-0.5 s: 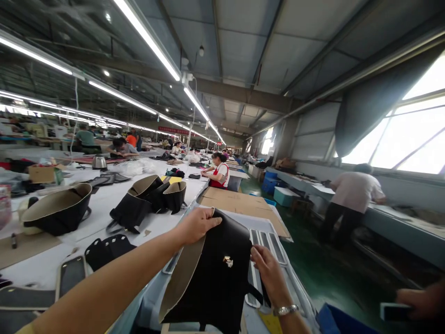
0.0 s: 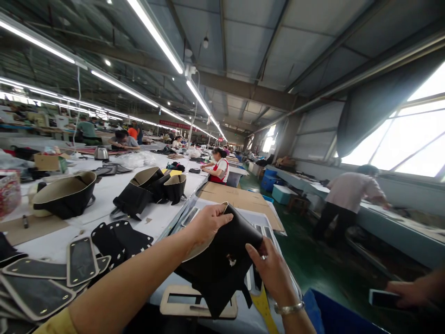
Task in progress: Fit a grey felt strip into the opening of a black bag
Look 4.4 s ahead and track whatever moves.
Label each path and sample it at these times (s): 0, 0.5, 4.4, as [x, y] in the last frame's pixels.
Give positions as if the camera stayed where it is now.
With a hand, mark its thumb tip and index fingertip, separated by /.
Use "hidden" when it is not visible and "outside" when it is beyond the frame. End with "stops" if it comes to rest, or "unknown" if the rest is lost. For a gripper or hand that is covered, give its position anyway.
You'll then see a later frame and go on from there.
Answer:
black bag with beige lining and gold clasp: [221, 258] [248, 266] [161, 279]
left hand: [239, 217]/[238, 219] [230, 270]/[222, 284] [106, 290]/[121, 277]
right hand: [248, 246]/[252, 247] [280, 238]/[279, 232] [198, 233]/[200, 233]

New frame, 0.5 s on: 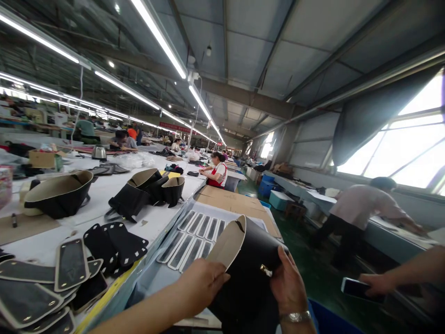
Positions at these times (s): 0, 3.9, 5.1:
black bag with beige lining and gold clasp: [247, 274] [157, 285] [208, 331]
left hand: [228, 277]/[220, 293] [97, 297]/[114, 283] [176, 298]/[180, 289]
right hand: [280, 244]/[278, 239] [197, 237]/[198, 237] [254, 271]/[252, 265]

